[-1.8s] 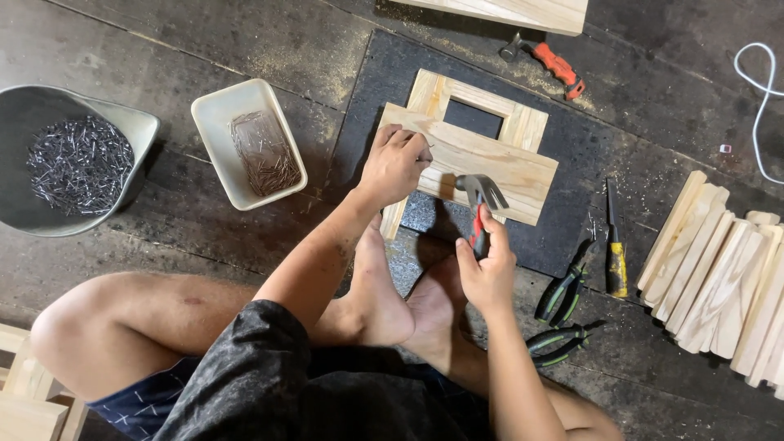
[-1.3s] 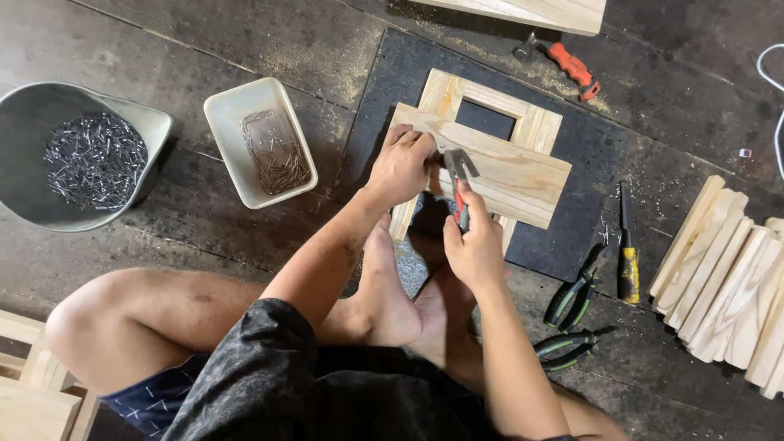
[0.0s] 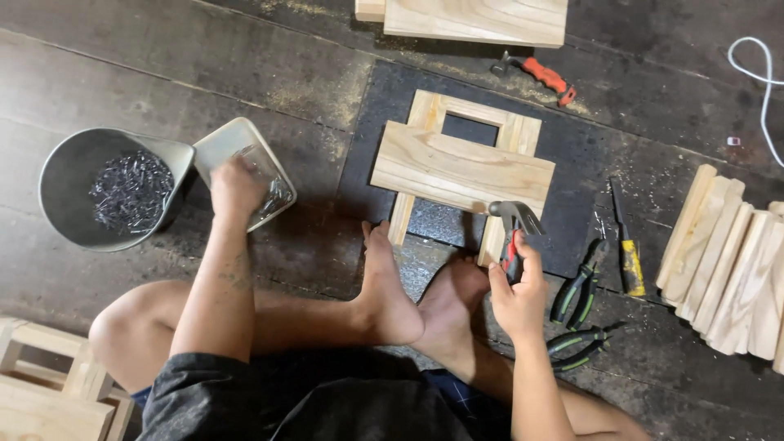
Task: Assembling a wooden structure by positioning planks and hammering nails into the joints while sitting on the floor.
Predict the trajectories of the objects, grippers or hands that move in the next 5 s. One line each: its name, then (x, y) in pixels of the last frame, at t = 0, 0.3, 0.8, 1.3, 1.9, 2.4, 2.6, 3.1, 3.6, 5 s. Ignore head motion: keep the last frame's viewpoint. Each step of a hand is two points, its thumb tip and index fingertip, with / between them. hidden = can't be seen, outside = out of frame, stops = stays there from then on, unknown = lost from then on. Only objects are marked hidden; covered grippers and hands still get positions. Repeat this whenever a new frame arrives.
claw hammer with red and black handle: (513, 235) (504, 241) (516, 246) (537, 256) (539, 259) (537, 259) (539, 258) (533, 252) (521, 204) (537, 250)
left hand: (257, 177)/(249, 175) (272, 193)/(270, 197) (279, 188)/(293, 183) (485, 176)/(489, 165) (487, 169)/(498, 164) (483, 173)/(482, 168) (483, 176)/(481, 170) (484, 176)/(482, 168) (483, 179)/(482, 169) (254, 197)/(255, 199)
right hand: (494, 267)/(514, 241) (491, 265)/(507, 239) (497, 273)/(514, 251) (519, 282)/(538, 262) (519, 282)/(541, 262) (515, 285)/(536, 266) (517, 280)/(540, 258) (516, 277)/(538, 254) (503, 233)/(520, 209) (515, 282)/(538, 258)

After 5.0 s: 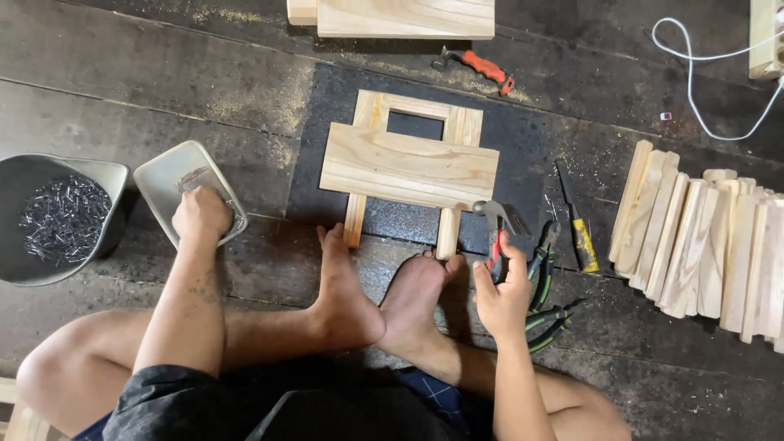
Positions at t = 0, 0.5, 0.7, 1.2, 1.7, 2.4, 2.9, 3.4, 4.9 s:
left hand: (214, 208)/(215, 210) (210, 187)/(210, 195) (275, 174)/(284, 173) (435, 195)/(426, 200) (424, 178)/(431, 170) (432, 184)/(437, 181) (442, 176)/(448, 163) (439, 180)/(441, 154) (445, 184)/(442, 176)

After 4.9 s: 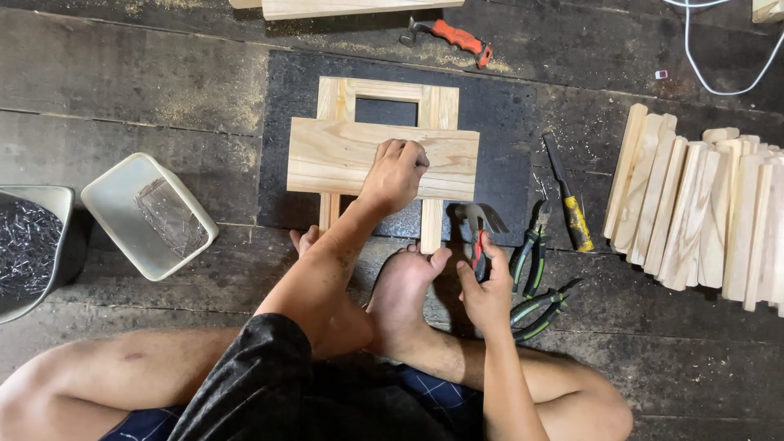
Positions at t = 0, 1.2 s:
claw hammer with red and black handle: (479, 234) (463, 183)
right hand: (465, 264)/(483, 238) (448, 220)/(458, 195)

